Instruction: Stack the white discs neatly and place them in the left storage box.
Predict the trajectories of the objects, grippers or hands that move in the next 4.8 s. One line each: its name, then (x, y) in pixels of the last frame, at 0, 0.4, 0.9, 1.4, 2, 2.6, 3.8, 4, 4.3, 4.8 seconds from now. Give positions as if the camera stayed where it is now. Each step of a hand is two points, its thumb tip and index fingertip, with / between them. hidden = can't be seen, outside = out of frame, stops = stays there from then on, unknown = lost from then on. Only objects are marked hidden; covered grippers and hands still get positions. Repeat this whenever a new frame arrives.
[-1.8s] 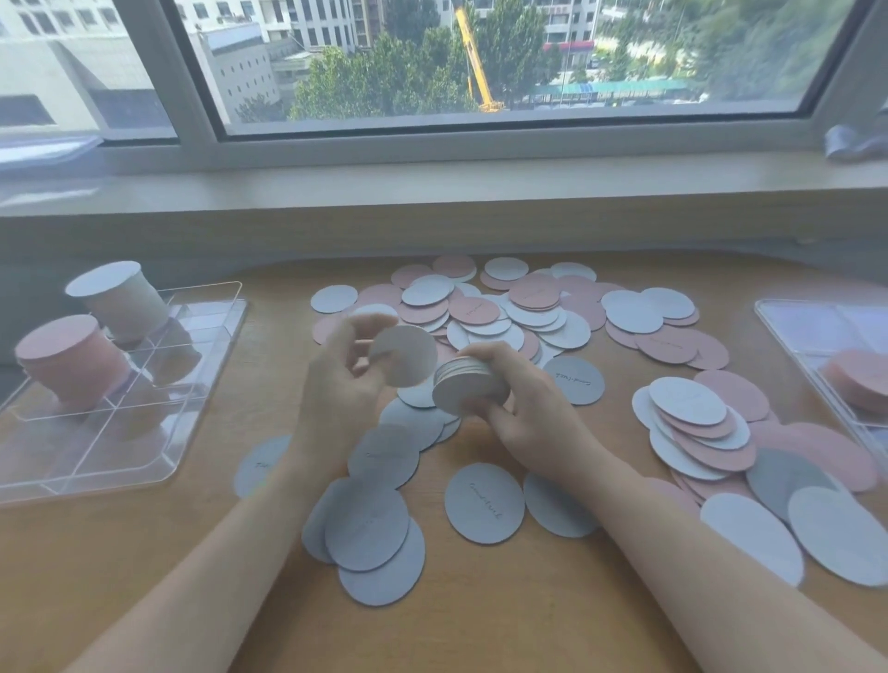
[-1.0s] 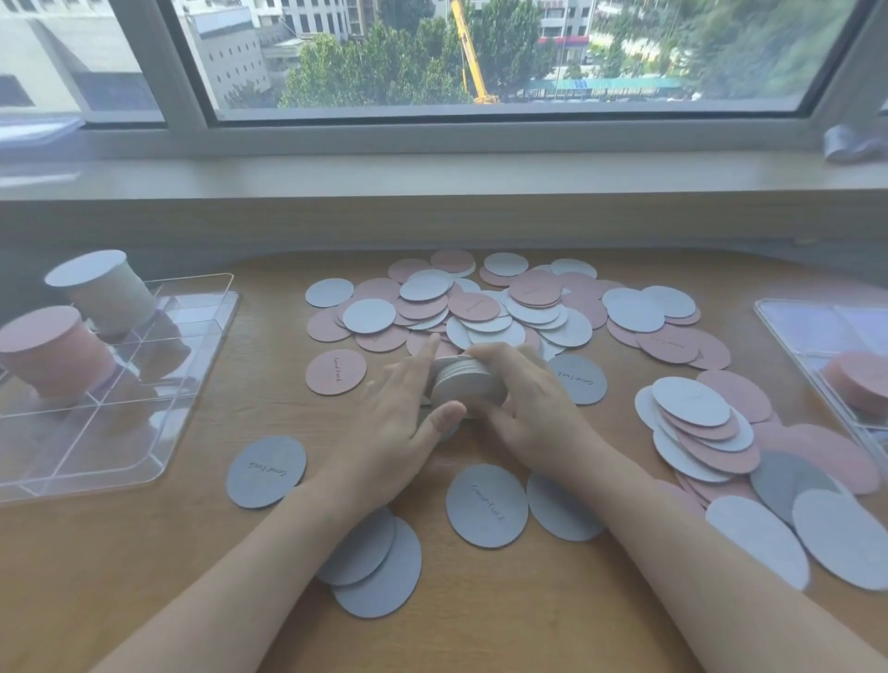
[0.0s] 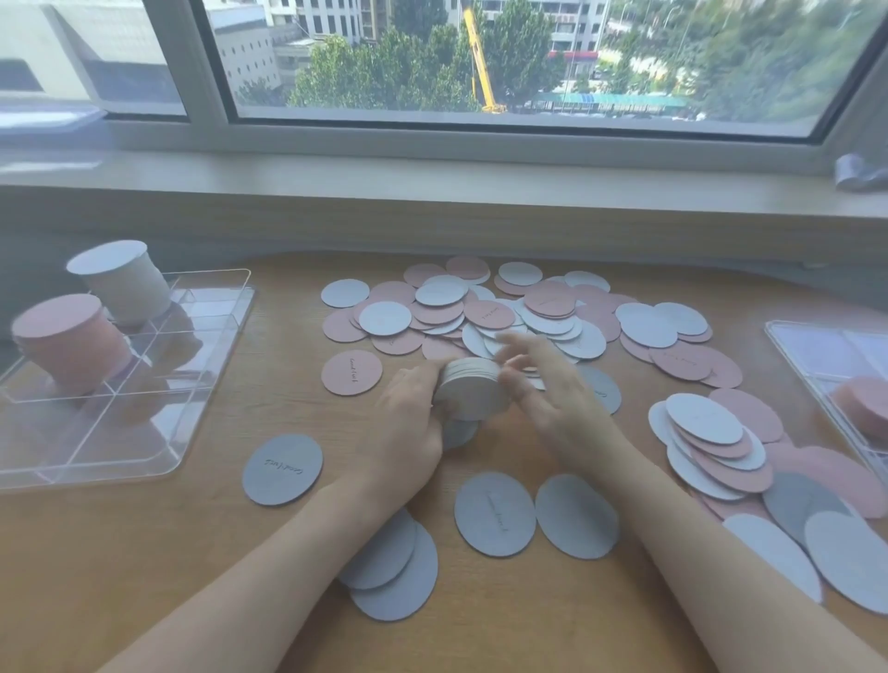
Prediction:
small bunch of white discs: (494, 340) (488, 338) (491, 330) (518, 345) (490, 354) hidden hidden hidden hidden hidden
white disc: hidden hidden hidden hidden hidden hidden (549, 357) (533, 354) (530, 366) (513, 358)
pink disc: hidden hidden hidden hidden hidden (551, 361) hidden hidden hidden (537, 390)
left hand: (447, 400)/(462, 358) (435, 398)/(449, 362) (439, 397)/(449, 361) (439, 396)/(450, 363) (448, 404)/(457, 351) (454, 403)/(457, 355) (459, 406)/(458, 374) stops
right hand: (500, 371)/(495, 338) (475, 345)/(512, 328) (491, 330)/(512, 335) (547, 349)/(539, 337) (514, 363)/(503, 352) (491, 373)/(483, 332) (546, 347)/(549, 345) (554, 337)/(548, 339) (544, 342)/(541, 333) (545, 339)/(543, 342)

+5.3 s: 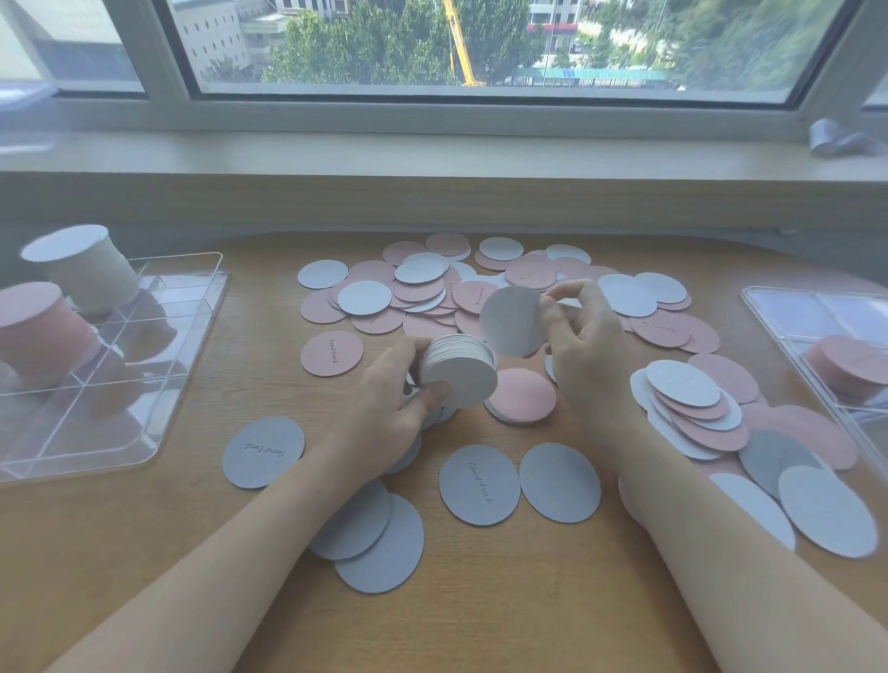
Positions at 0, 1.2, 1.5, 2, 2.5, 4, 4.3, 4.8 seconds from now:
white disc: (529, 296) (529, 296) (529, 296) (521, 284) (478, 334) hidden hidden hidden
white disc: (569, 312) (569, 312) hidden hidden hidden (541, 316) (531, 307) (509, 325)
left hand: (447, 384)/(449, 355) (442, 379)/(443, 343) (442, 382)/(444, 348) (445, 382)/(446, 348) (441, 381)/(444, 330) (446, 381)/(440, 350) stops
right hand: (549, 297)/(547, 304) (474, 342)/(459, 322) (536, 304)/(544, 289) (543, 292)/(544, 294) (503, 328)/(489, 313) (530, 325)/(542, 321) (554, 325)/(565, 342) (540, 304)/(528, 308)

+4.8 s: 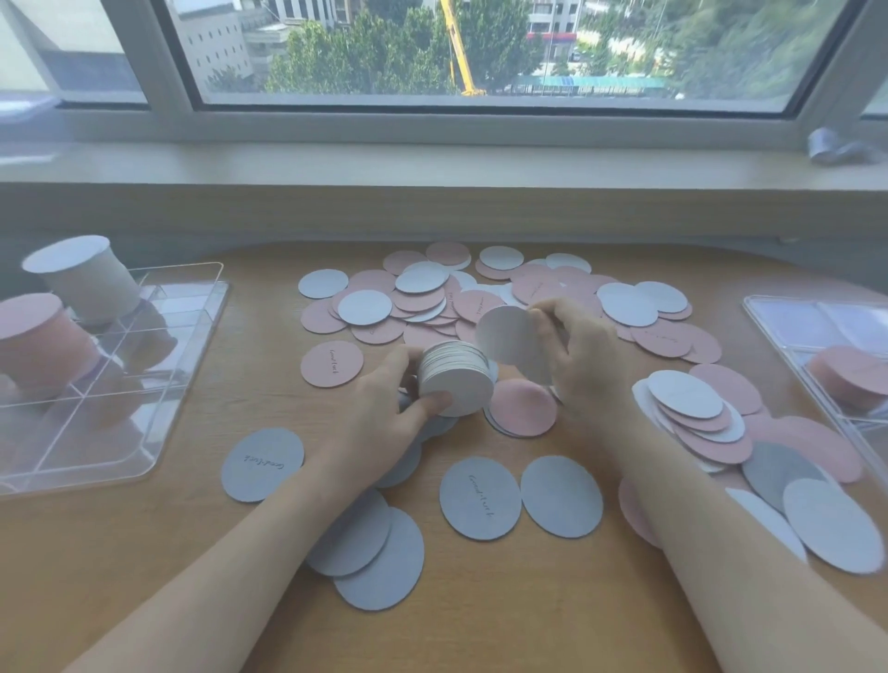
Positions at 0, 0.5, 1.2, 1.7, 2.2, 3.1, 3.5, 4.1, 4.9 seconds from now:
white disc: (365, 308) (365, 308) (365, 308) (365, 308) (365, 308) (334, 271) (325, 282) (295, 256) hidden
left hand: (446, 394)/(438, 361) (446, 395)/(450, 346) (454, 397)/(446, 362) (440, 390)/(433, 351) (415, 342)/(403, 319) (318, 247)/(323, 259) (336, 275)/(309, 255) (290, 241)/(285, 235) (438, 341)/(445, 306)
right hand: (540, 315)/(528, 318) (490, 358)/(462, 334) (552, 319)/(544, 329) (454, 397)/(456, 332) (458, 393)/(459, 344) (451, 390)/(452, 342) (450, 387)/(453, 341) (451, 390)/(450, 340) (461, 381)/(459, 319)

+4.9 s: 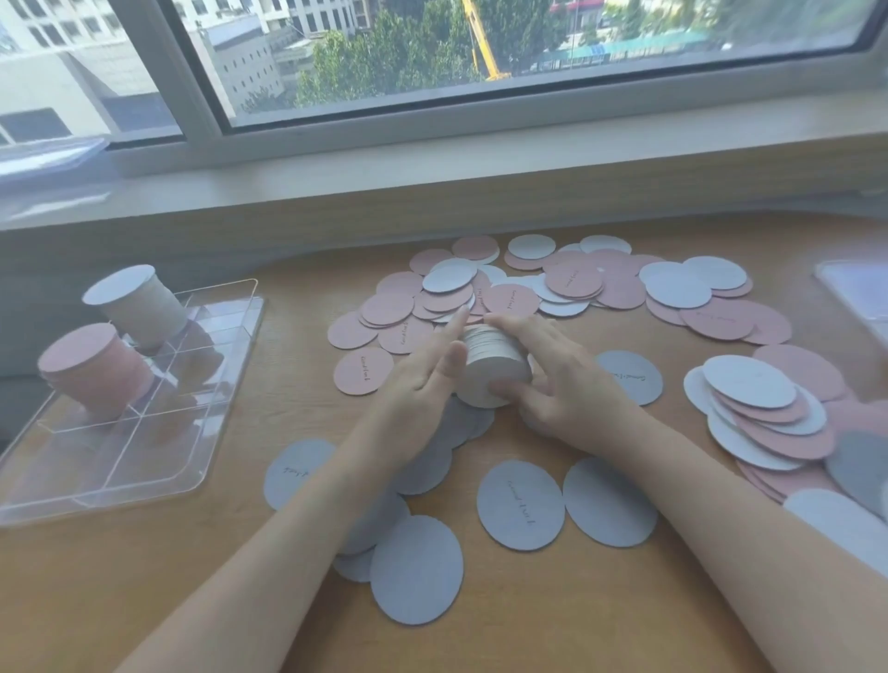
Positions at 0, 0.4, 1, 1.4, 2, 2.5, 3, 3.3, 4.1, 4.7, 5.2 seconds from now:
white disc: (450, 275) (450, 275) (450, 275) (454, 273) (435, 282) (426, 319) (409, 347) (408, 351) (423, 347) (469, 367) hidden
pink disc: (445, 298) (445, 298) (445, 298) (448, 297) hidden hidden hidden hidden (390, 391) stops
left hand: (464, 344)/(471, 305) (469, 357)/(474, 323) (446, 322)/(448, 301) (464, 317)/(453, 280) (425, 275)/(437, 275) (405, 299)/(418, 287) (388, 320)/(401, 309) (390, 322)/(404, 306) (402, 315)/(416, 305) (447, 333)/(458, 321) (482, 374)/(472, 323)
right hand: (493, 383)/(486, 318) (497, 382)/(501, 326) (497, 391)/(497, 330) (495, 391)/(494, 328) (496, 391)/(493, 328) (497, 391)/(495, 331) (498, 392)/(496, 332) (497, 392)/(497, 332) (495, 383)/(503, 317) (492, 393)/(495, 318) (513, 391)/(493, 312)

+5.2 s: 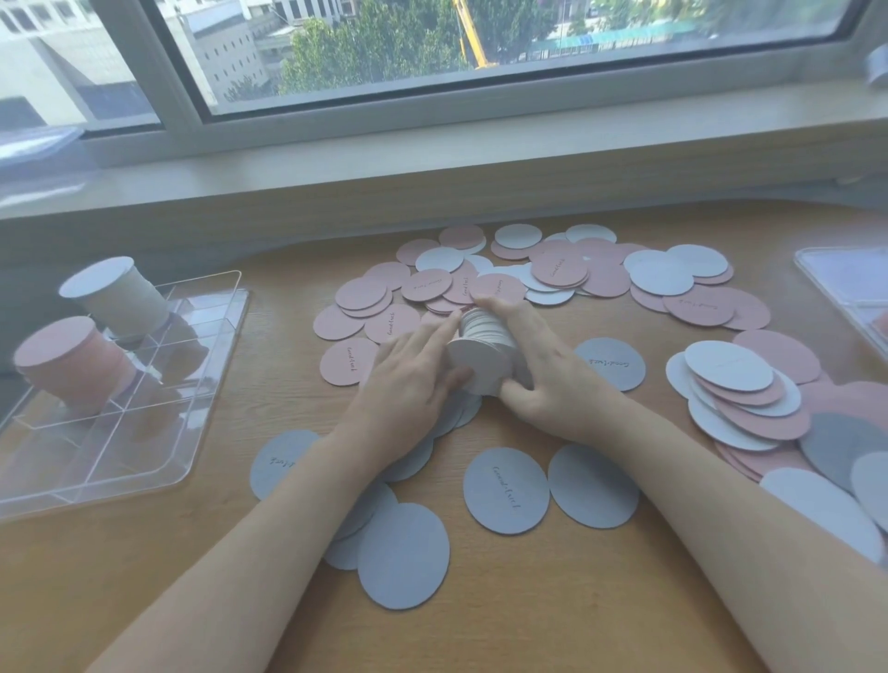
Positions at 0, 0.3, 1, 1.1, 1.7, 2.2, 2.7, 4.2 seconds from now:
left hand: (467, 362)/(458, 312) (480, 371)/(456, 314) (480, 377)/(468, 333) (480, 376)/(467, 332) (485, 376)/(469, 338) (484, 377)/(470, 332) (487, 379)/(470, 336) (480, 382)/(469, 316)
right hand: (499, 379)/(478, 301) (475, 377)/(484, 290) (514, 310)/(507, 290) (550, 300)/(542, 280) (532, 281)/(537, 270) (570, 275)/(565, 282) (573, 300)/(556, 300) (472, 386)/(481, 317)

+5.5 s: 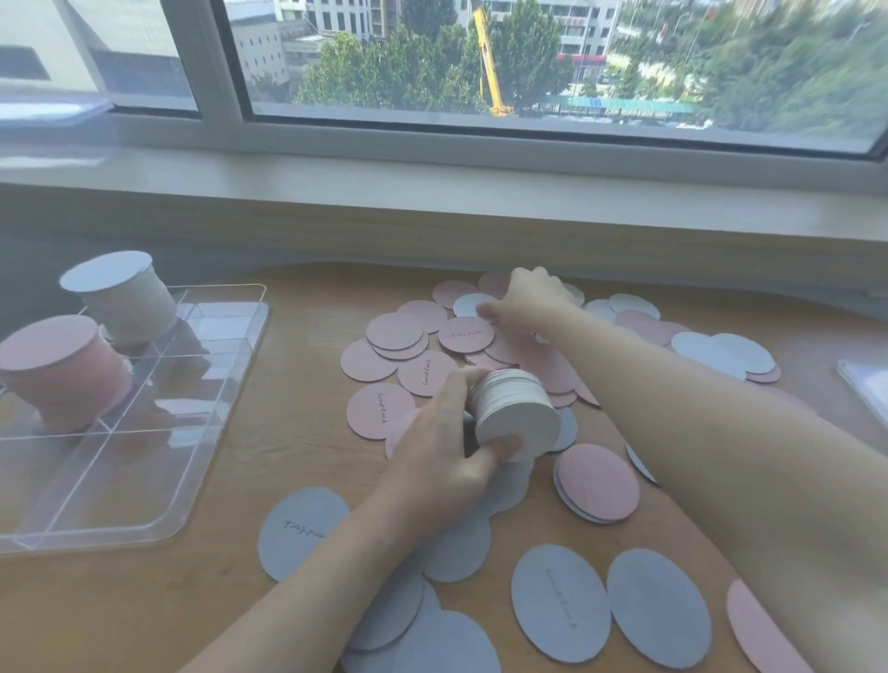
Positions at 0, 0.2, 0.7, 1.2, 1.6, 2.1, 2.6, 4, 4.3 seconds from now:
stack of white discs: (515, 415) (515, 416) (515, 416) (522, 425) (532, 438) (539, 440) (544, 435) (570, 478) (569, 479)
white disc: (475, 305) (493, 309) (519, 306) (589, 328) (595, 395) hidden hidden hidden hidden
white disc: (809, 492) (809, 492) (809, 492) (809, 492) (809, 492) (809, 492) (809, 492) hidden (722, 489)
left hand: (517, 438)/(498, 378) (515, 439)/(499, 379) (514, 441)/(499, 382) (519, 449)/(514, 386) (531, 466)/(521, 395) (544, 463)/(517, 367) (562, 482)/(529, 382) (573, 512)/(559, 421) (570, 513)/(561, 424)
right hand: (479, 304)/(516, 293) (504, 316)/(521, 312) (530, 310)/(525, 286) (601, 331)/(611, 324) (610, 397)/(619, 386) (575, 397)/(542, 376) (528, 449)/(544, 370) (824, 488)/(801, 450) (745, 458)/(720, 411)

